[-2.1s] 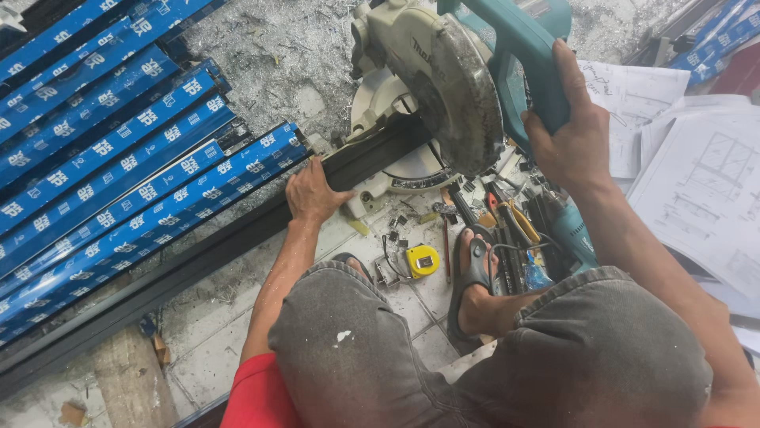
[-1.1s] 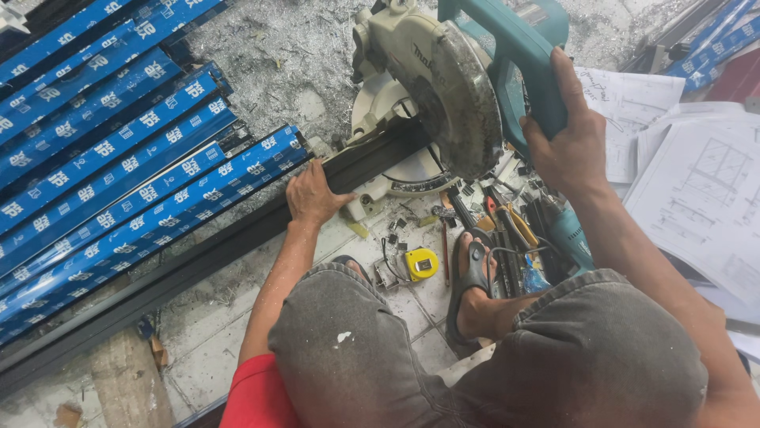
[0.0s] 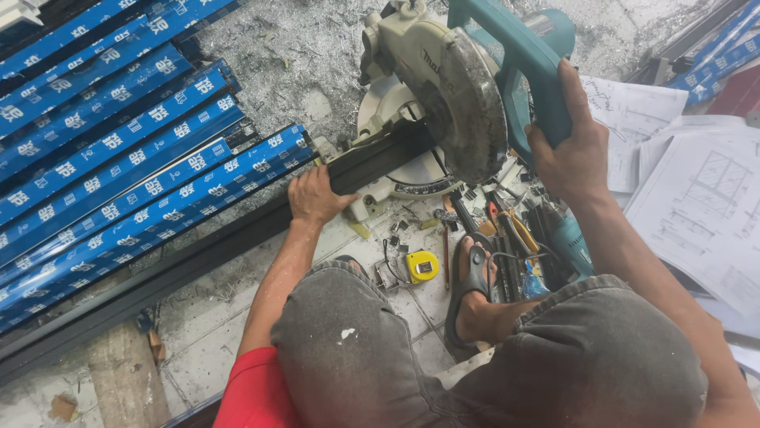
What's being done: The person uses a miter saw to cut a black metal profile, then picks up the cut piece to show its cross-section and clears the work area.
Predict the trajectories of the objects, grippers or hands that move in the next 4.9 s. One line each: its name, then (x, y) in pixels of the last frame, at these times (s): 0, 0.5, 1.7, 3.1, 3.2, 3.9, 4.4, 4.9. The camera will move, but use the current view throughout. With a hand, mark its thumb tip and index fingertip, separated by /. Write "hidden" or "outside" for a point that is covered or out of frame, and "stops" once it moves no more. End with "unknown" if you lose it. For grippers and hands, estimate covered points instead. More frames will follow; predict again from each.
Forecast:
right hand: (533, 126)/(567, 63) (532, 127)/(566, 64) (531, 130)/(565, 67) (530, 134)/(564, 72) (530, 133)/(565, 71) (538, 107)/(569, 25) (535, 115)/(569, 38) (533, 118)/(567, 46)

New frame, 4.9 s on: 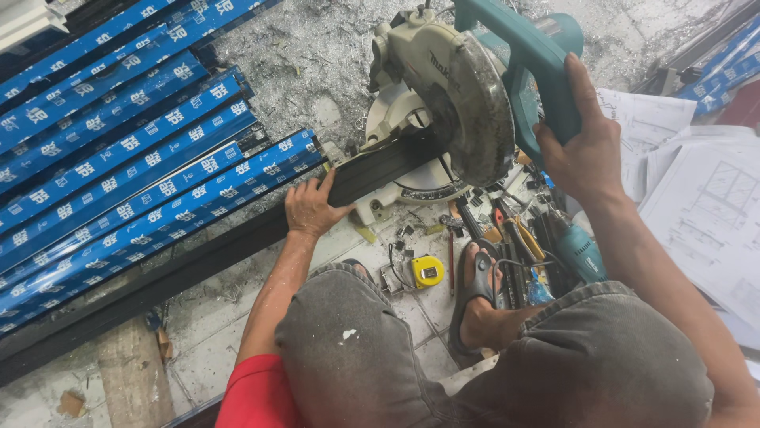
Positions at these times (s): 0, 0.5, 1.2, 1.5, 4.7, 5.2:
miter saw with teal handle: (487, 96) (486, 101) (485, 104) (484, 104) (482, 46) (492, 49)
long black metal profile: (230, 247) (231, 247) (232, 248) (232, 247) (246, 258) (267, 257)
left hand: (356, 206)/(333, 169) (357, 206)/(333, 168) (358, 206)/(333, 169) (359, 206)/(333, 169) (359, 226)/(327, 200) (352, 232)/(338, 209)
right hand: (541, 126)/(575, 56) (541, 132)/(572, 66) (538, 138)/(571, 75) (538, 138)/(570, 79) (531, 14)/outside (585, 22)/outside

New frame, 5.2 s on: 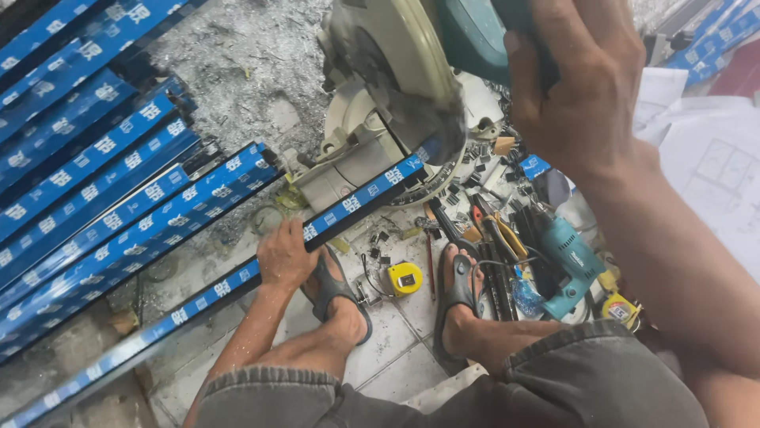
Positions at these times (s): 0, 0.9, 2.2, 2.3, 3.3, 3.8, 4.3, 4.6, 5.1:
long black metal profile: (226, 289) (246, 277) (257, 279) (256, 278) (249, 275) (237, 266) (244, 270) (248, 274) (253, 276)
hand file with dark handle: hidden (493, 229) (467, 204) (467, 204) (470, 200) (473, 203) (471, 203) (459, 200) (466, 203)
left hand: (318, 249)/(299, 228) (332, 236)/(303, 239) (359, 249)/(331, 242) (356, 249)/(330, 241) (362, 234)/(331, 232) (355, 229)/(337, 227) (356, 222)/(328, 225) (357, 226)/(334, 225) (366, 231)/(338, 232)
right hand: (522, 33)/outside (490, 246)/(504, 239) (461, 233)/(467, 234) (459, 231)/(465, 231) (466, 225)/(477, 228) (466, 224)/(473, 227) (465, 231)/(470, 233) (452, 228)/(461, 228) (462, 227)/(470, 232)

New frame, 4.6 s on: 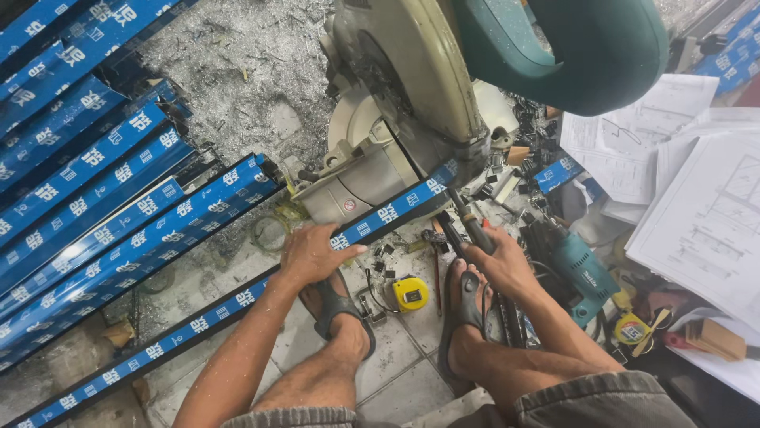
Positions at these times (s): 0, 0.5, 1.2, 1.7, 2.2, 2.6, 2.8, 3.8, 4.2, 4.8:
long black metal profile: (245, 301) (250, 303) (241, 307) (239, 303) (217, 300) (211, 294) (213, 293) (203, 295) (207, 291) (209, 290)
hand file with dark handle: (470, 221) (477, 225) (480, 230) (476, 222) (508, 225) (496, 232) hidden hidden hidden hidden
small metal profile offcut: (372, 306) (372, 306) (372, 306) (372, 306) (372, 306) (372, 306) (372, 306) (381, 280) (403, 221) (391, 201)
left hand: (361, 249)/(336, 245) (371, 254)/(341, 253) (367, 262)/(349, 256) (367, 254)/(346, 250) (319, 233)/(314, 241) (332, 234)/(305, 216) (353, 243)/(326, 206) (362, 246)/(339, 201) (399, 244)/(389, 182) (404, 225)/(382, 172)
right hand: (462, 251)/(471, 250) (473, 251)/(480, 255) (471, 249)/(480, 254) (470, 249)/(478, 248) (501, 248)/(511, 245) (488, 250)/(504, 233) (449, 262)/(443, 248) (392, 302)/(380, 259) (414, 198)/(405, 213) (404, 184)/(407, 207)

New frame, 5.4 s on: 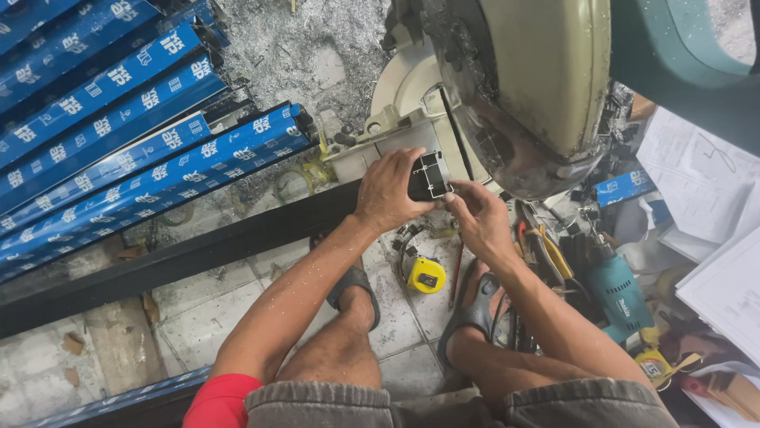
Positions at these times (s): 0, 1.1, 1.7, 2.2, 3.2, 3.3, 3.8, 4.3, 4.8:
red pencil: (456, 273) (456, 273) (456, 273) (456, 273) (452, 273) (434, 278) (451, 258) (441, 241) (444, 243)
left hand: (438, 205)/(425, 149) (437, 203)/(419, 148) (436, 201)/(421, 150) (434, 202)/(421, 153) (431, 200)/(420, 152) (432, 199)/(420, 152) (432, 206)/(420, 153) (419, 198)/(421, 152) (423, 199)/(421, 152)
right hand: (447, 197)/(449, 181) (444, 196)/(446, 183) (461, 207)/(458, 177) (456, 235)/(458, 230) (452, 267)/(443, 257) (462, 269)/(443, 255) (430, 229)/(425, 227) (423, 219)/(418, 217) (422, 221)/(417, 217)

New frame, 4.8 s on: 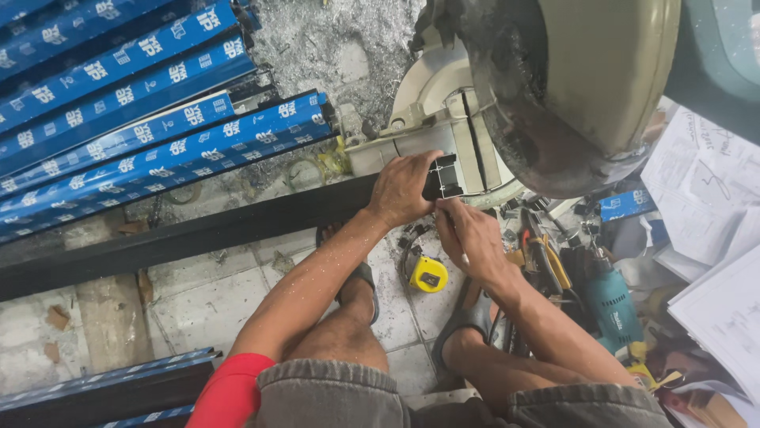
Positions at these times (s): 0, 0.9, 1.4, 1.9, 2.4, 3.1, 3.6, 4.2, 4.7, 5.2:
miter saw with teal handle: (612, 67) (612, 67) (612, 67) (595, 81) (582, 118) (568, 140) stops
long black metal profile: (232, 226) (235, 224) (241, 214) (232, 218) (225, 215) (223, 215) (225, 214) stops
small metal profile offcut: (446, 177) (460, 252) (460, 278) hidden hidden hidden hidden hidden hidden hidden
red pencil: (456, 240) (468, 300) (461, 291) stops
left hand: (439, 196)/(443, 149) (343, 221)/(318, 180) (375, 195)/(346, 146) (378, 194)/(343, 143) stops
right hand: (439, 216)/(435, 211) (459, 281)/(455, 280) (556, 255)/(552, 239) outside (706, 178)/outside (638, 222)/(748, 157) (631, 220)/(733, 167) (630, 220)/(727, 169) (627, 220)/(725, 172) (627, 220)/(721, 173)

